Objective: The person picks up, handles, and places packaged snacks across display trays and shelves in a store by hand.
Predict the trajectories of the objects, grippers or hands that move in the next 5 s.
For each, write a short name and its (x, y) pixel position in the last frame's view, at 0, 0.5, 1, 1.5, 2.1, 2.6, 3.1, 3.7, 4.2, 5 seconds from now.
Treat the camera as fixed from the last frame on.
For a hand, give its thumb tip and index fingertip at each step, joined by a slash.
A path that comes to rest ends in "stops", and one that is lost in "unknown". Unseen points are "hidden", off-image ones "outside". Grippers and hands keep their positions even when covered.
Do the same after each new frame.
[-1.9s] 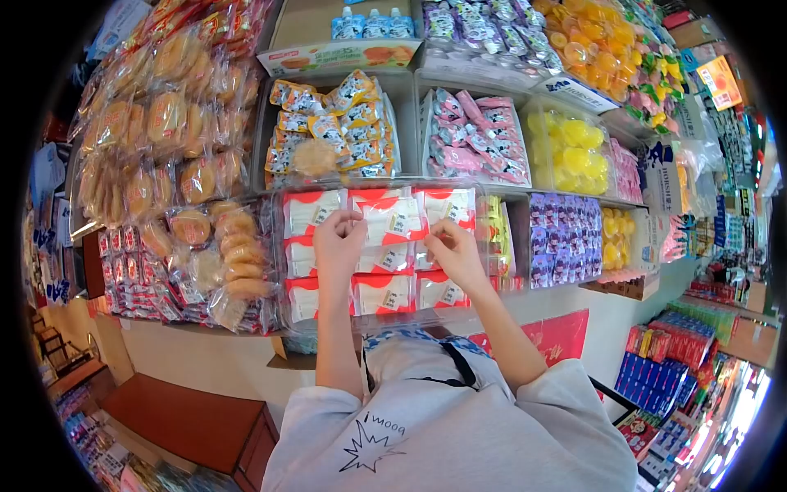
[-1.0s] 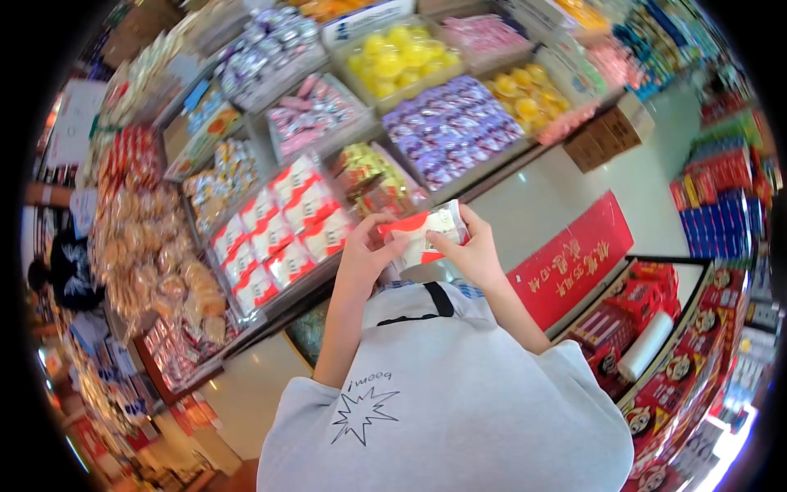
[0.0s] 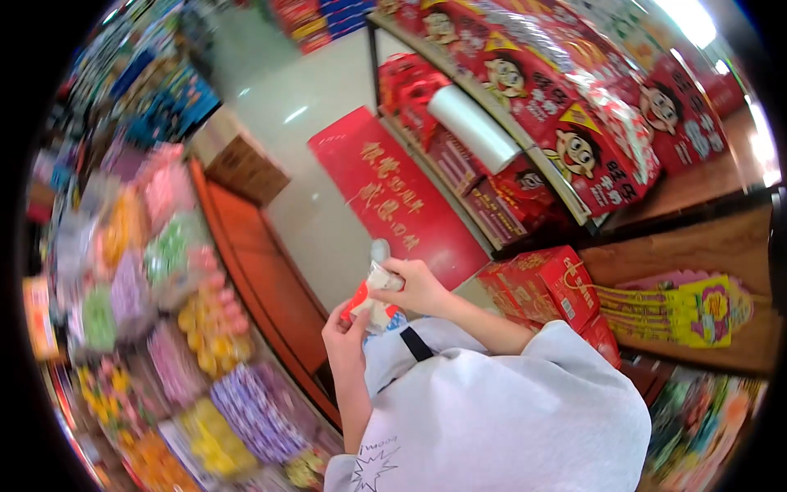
red and white snack packet: (375, 296) (421, 142) (540, 112) (611, 80) (601, 82) hidden hidden hidden hidden hidden
left hand: (364, 312)/(356, 300) (399, 140)/(404, 139) (519, 110)/(523, 109) (597, 83)/(594, 73) (594, 88)/(592, 75) (601, 74)/(595, 64) (429, 301)/(439, 317) (476, 454)/(477, 449) outside outside
right hand: (375, 295)/(378, 276) (436, 122)/(433, 130) (563, 110)/(571, 110) (620, 84)/(627, 85) (589, 82)/(598, 81) (559, 160)/(567, 162) (409, 332)/(411, 338) (428, 465)/(424, 464) outside outside

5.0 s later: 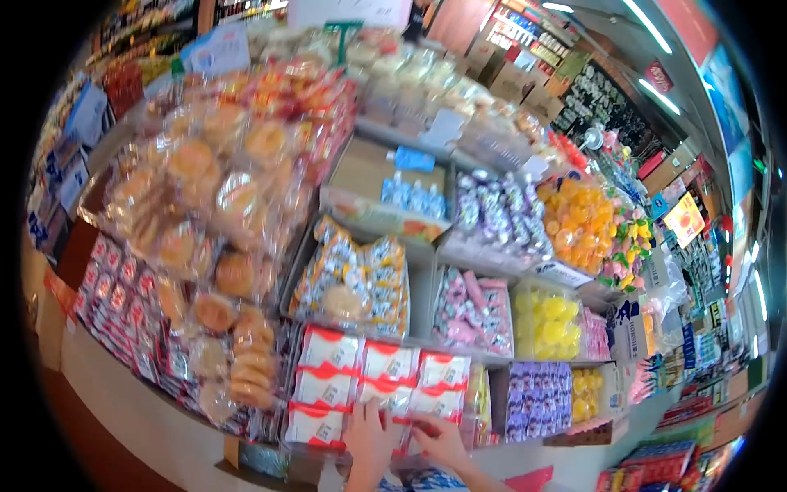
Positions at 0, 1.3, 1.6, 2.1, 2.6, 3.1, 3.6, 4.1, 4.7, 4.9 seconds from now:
red and white snack packet: hidden (429, 441) (429, 443) (427, 440) (430, 440) (514, 486) outside outside hidden hidden
left hand: (387, 414)/(374, 402) (409, 432)/(402, 415) (405, 437)/(401, 426) (401, 436)/(400, 431) (404, 438)/(401, 433) (496, 486)/(494, 482) outside outside unknown
right hand: (414, 431)/(411, 418) (461, 445)/(462, 441) (456, 445)/(462, 442) (453, 440)/(456, 436) (460, 440)/(462, 438) (529, 485)/(529, 480) outside outside unknown

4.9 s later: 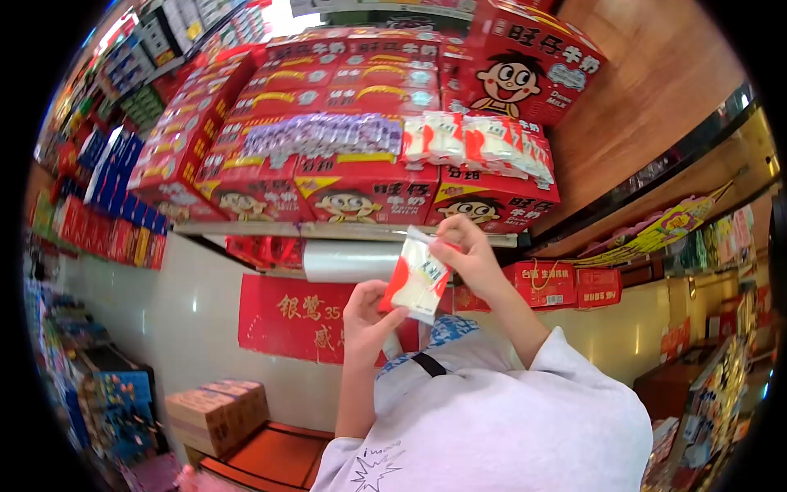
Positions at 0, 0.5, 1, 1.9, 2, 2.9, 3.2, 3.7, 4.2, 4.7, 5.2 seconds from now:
red and white snack packet: (419, 276) (452, 140) (459, 136) hidden hidden hidden hidden hidden hidden hidden hidden
left hand: (404, 306)/(387, 284) (465, 155)/(449, 141) (464, 144)/(450, 130) (461, 352)/(459, 349) (478, 372)/(475, 370) (605, 410)/(602, 409) (608, 450)/(606, 449) outside outside outside outside
right hand: (434, 247)/(438, 236) (492, 111)/(492, 98) (493, 119)/(496, 109) (476, 374)/(481, 372) (488, 401)/(493, 399) (574, 452)/(572, 450) (578, 476)/(577, 476) outside outside outside outside

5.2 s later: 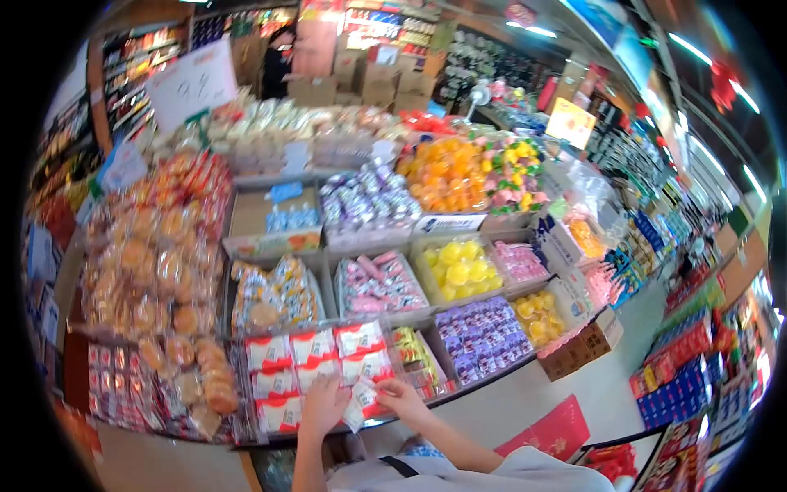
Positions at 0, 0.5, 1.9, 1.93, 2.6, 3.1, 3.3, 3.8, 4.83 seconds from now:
red and white snack packet: (362, 402) (440, 395) (633, 394) (634, 396) (650, 487) hidden hidden hidden hidden
left hand: (347, 394)/(339, 382) (420, 408)/(415, 386) (628, 392)/(629, 390) (628, 395)/(629, 393) (647, 478)/(655, 479) unknown
right hand: (377, 396)/(374, 387) (457, 391)/(456, 375) (639, 393)/(636, 395) (640, 395)/(637, 397) outside unknown

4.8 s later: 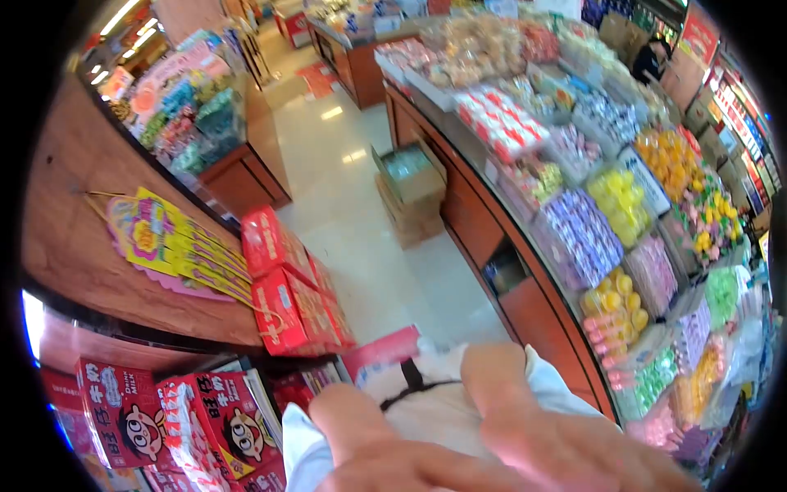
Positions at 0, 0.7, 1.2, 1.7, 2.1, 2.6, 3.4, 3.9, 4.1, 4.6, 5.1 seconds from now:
red and white snack packet: hidden hidden hidden hidden hidden hidden (484, 92) (516, 139) (516, 174) (507, 251) (526, 368)
left hand: outside (370, 198)/(408, 104) (337, 46)/(343, 14) (388, 32)/(383, 11) (485, 86)/(488, 81) (473, 88)/(477, 87) (480, 89)/(482, 84) (507, 132)/(511, 138) (506, 163)/(506, 173) (500, 239)/(500, 245) (528, 354)/(523, 358)
right hand: outside/(603, 485) (618, 306)/(649, 237) (515, 38)/(523, 1) (516, 42)/(532, 21) (517, 94)/(521, 97) (482, 101)/(484, 106) (487, 98)/(492, 101) (521, 139)/(529, 147) (520, 173)/(529, 184) (507, 255)/(512, 269) (531, 370)/(527, 390)

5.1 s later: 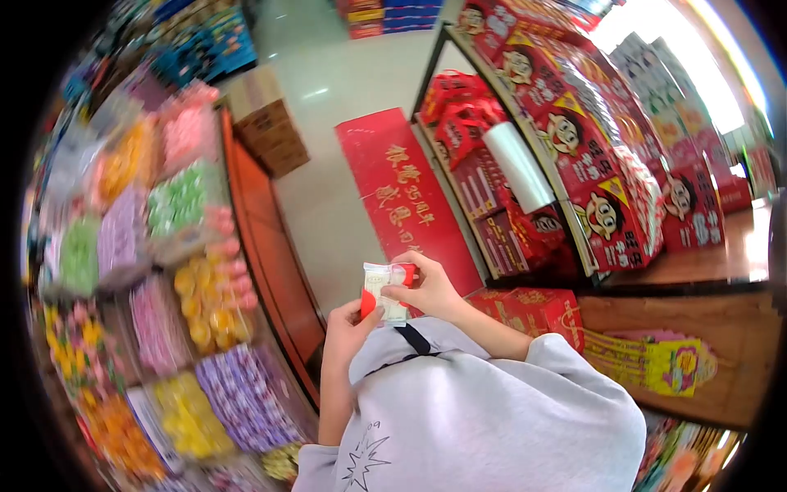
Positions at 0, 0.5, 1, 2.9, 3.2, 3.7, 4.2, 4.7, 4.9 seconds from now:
red and white snack packet: (386, 293) (468, 221) (599, 225) hidden hidden hidden hidden hidden hidden
left hand: (380, 309)/(381, 303) (451, 226)/(453, 227) (581, 221)/(585, 213) (669, 303)/(665, 304) (605, 411)/(603, 408) (512, 488)/(512, 485) outside outside outside
right hand: (387, 292)/(391, 267) (474, 215)/(488, 204) (607, 227)/(613, 231) (527, 396)/(528, 403) (466, 432)/(466, 434) (425, 491)/(423, 491) outside outside outside

